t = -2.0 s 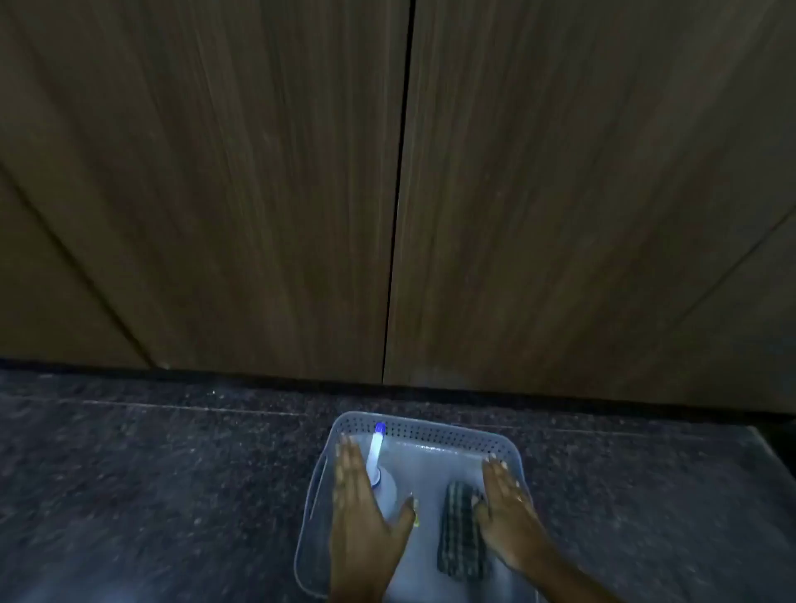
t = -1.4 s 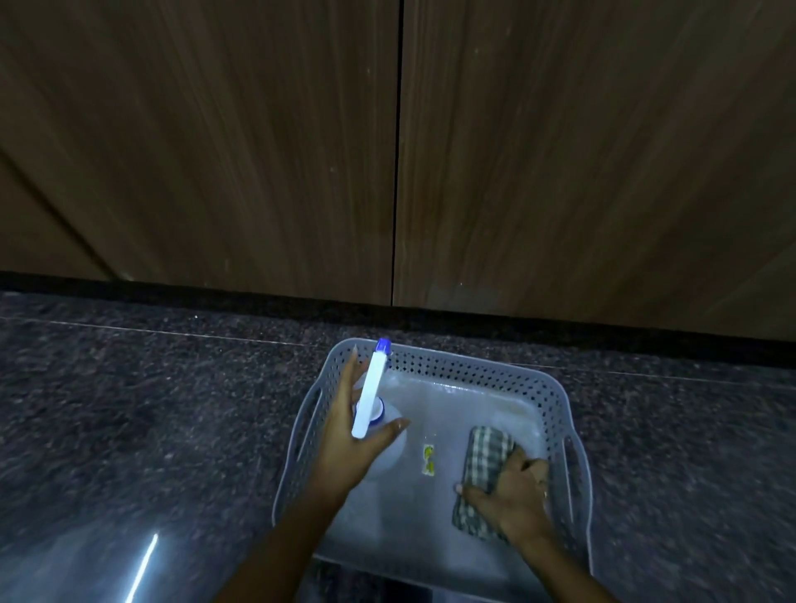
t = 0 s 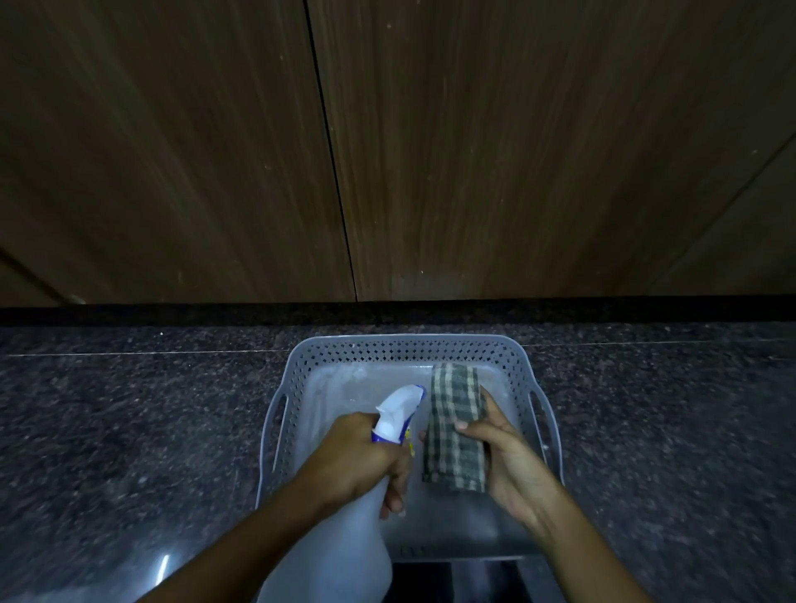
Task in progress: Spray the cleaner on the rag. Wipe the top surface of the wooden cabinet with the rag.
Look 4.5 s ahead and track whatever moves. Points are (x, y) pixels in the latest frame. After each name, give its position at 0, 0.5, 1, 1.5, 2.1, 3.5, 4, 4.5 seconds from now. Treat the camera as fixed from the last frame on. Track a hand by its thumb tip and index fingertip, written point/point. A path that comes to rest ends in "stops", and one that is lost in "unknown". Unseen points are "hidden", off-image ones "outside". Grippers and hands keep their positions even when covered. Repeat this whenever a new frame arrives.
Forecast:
white spray bottle with blue nozzle: (346, 528) (354, 518) (366, 531) (364, 537) (357, 529) (339, 432) (319, 366) hidden
green checkered rag: (454, 428) (445, 436) (443, 438) (441, 438) (440, 441) (498, 461) hidden hidden
left hand: (395, 483)/(404, 471) (398, 468)/(408, 454) (407, 483)/(415, 480) (406, 495)/(415, 493) (398, 481)/(409, 479) (361, 418)/(336, 367) unknown
right hand: (449, 433)/(447, 383) (438, 442)/(432, 386) (446, 442)/(427, 388) (448, 445)/(427, 387) (451, 442)/(429, 390) (480, 442)/(477, 410) unknown

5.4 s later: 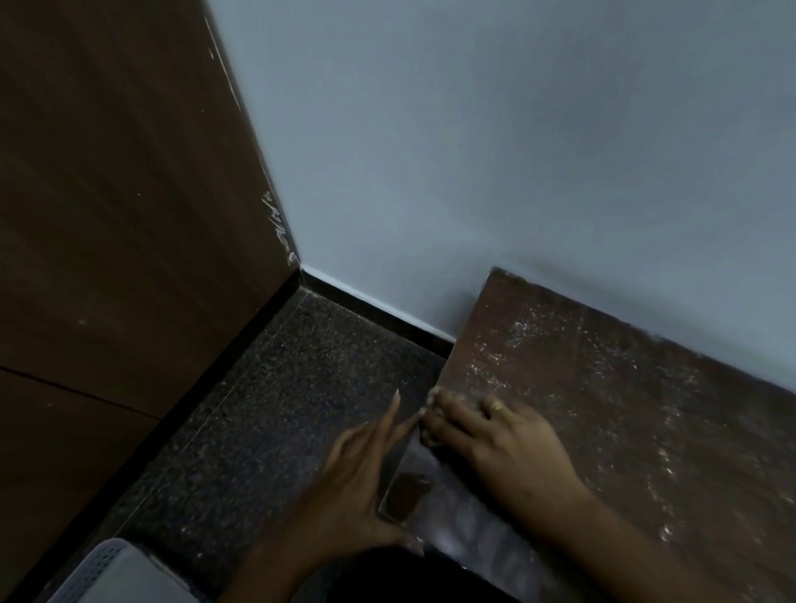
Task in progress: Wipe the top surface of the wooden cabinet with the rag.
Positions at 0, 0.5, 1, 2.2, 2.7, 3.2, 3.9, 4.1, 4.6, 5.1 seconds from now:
green checkered rag: (432, 423) (492, 277) (423, 505) (483, 444) (503, 441) (546, 285) (522, 581) (550, 573) (568, 313) (570, 395)
right hand: (455, 458)/(433, 420) (509, 275)/(486, 253) (433, 536)/(400, 525) (467, 501)/(467, 447) (505, 494)/(491, 449) (564, 295)/(561, 267) outside/(495, 562) (572, 588)/(519, 555) (581, 316)/(579, 291) (574, 433)/(576, 374)

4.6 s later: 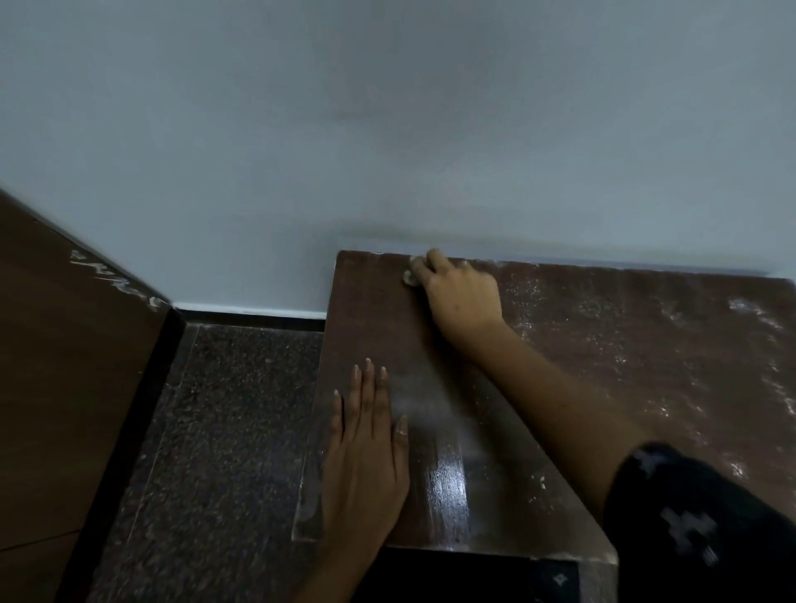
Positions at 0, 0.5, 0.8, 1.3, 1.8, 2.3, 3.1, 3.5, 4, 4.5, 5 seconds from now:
green checkered rag: (414, 274) (434, 351) (451, 494) (454, 423) (456, 259) (472, 431) (486, 394) (464, 265) (480, 258) (509, 346) (531, 532)
left hand: (400, 417)/(380, 370) (399, 420)/(381, 372) (404, 420)/(387, 372) (414, 425)/(393, 375) (415, 422)/(396, 374) (414, 424)/(394, 375) (474, 452)/(447, 418) (478, 461)/(455, 406) (484, 463)/(456, 411) (473, 465)/(457, 410) (475, 466)/(457, 408)
right hand: (424, 273)/(417, 248) (447, 383)/(433, 330) (469, 529)/(439, 498) (473, 482)/(459, 430) (472, 262)/(462, 239) (491, 502)/(477, 437) (497, 434)/(490, 387) (482, 268)/(475, 247) (497, 268)/(499, 239) (528, 366)/(521, 319) outside/(533, 550)

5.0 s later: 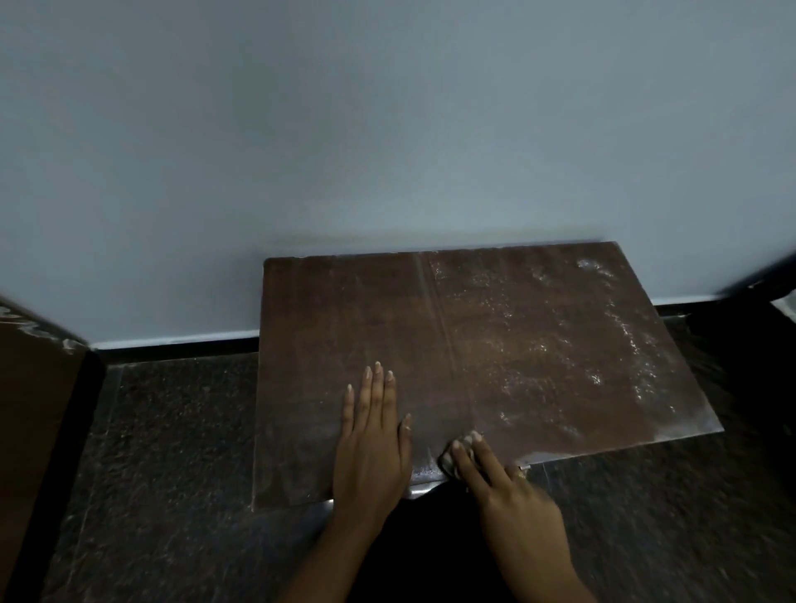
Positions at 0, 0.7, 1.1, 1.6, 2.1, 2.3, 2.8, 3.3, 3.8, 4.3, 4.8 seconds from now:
green checkered rag: (456, 456) (421, 276) (437, 282) (492, 449) (476, 353) (453, 292) (472, 295) (536, 451) (493, 307) (494, 262) (551, 413)
left hand: (406, 415)/(386, 374) (409, 415)/(388, 374) (410, 412)/(388, 371) (436, 411)/(413, 372) (451, 412)/(426, 375) (454, 412)/(427, 373) (455, 411)/(428, 373) (458, 405)/(427, 369) (469, 406)/(436, 368) (472, 403)/(441, 361) (482, 407)/(446, 366)
right hand: (485, 508)/(460, 470) (436, 275)/(426, 256) (451, 288)/(440, 264) (525, 458)/(492, 458) (496, 363)/(474, 341) (465, 292)/(450, 267) (485, 302)/(471, 276) (570, 467)/(532, 452) (506, 315)/(491, 287) (509, 270)/(494, 246) (585, 437)/(548, 418)

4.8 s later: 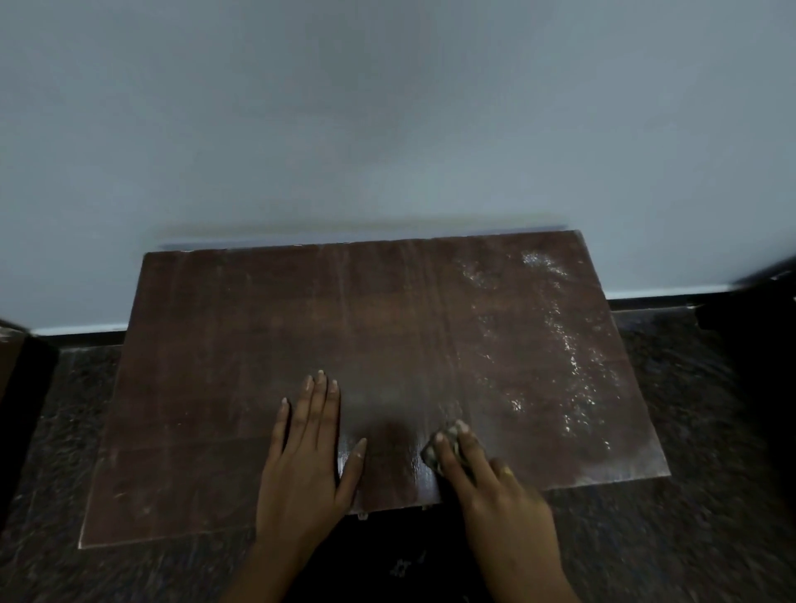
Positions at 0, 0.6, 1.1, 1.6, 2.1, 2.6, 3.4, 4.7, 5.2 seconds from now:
green checkered rag: (442, 448) (445, 369) (435, 233) (477, 374) (516, 451) (483, 256) (552, 465) (567, 226) (532, 235)
left hand: (363, 435)/(336, 383) (422, 506)/(397, 410) (425, 506)/(399, 409) (425, 503)/(399, 407) (510, 497)/(467, 392) (509, 501)/(476, 393) (505, 501)/(477, 392) (510, 497)/(474, 398) (507, 500)/(475, 398)
right hand: (469, 484)/(443, 451) (464, 401)/(451, 359) (459, 235)/(448, 220) (506, 416)/(488, 377) (547, 484)/(522, 446) (499, 257)/(492, 238) (587, 503)/(552, 467) (583, 245)/(581, 222) (552, 247)/(546, 224)

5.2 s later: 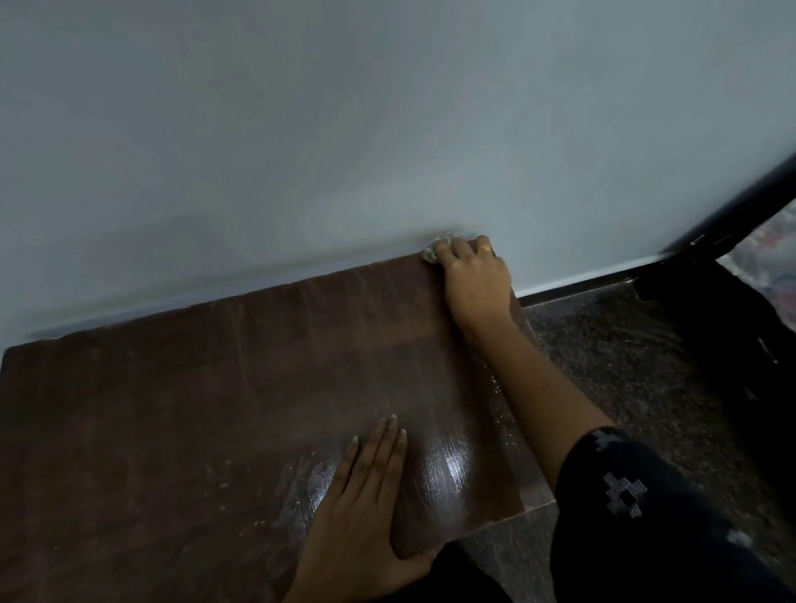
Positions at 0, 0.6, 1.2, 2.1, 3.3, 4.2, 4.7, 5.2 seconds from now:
green checkered rag: (437, 252) (461, 277) (495, 303) (479, 380) (561, 405) hidden hidden hidden
left hand: (443, 549)/(400, 438) (442, 548)/(402, 437) (443, 549)/(400, 438) (446, 549)/(399, 436) (405, 481)/(387, 426) (177, 434)/(171, 382) unknown
right hand: (456, 262)/(448, 238) (471, 303)/(476, 267) (499, 326)/(514, 291) (466, 434)/(481, 388) (560, 446)/(575, 403) (203, 476)/(194, 436) (457, 393)/(481, 372) (407, 462)/(419, 409)

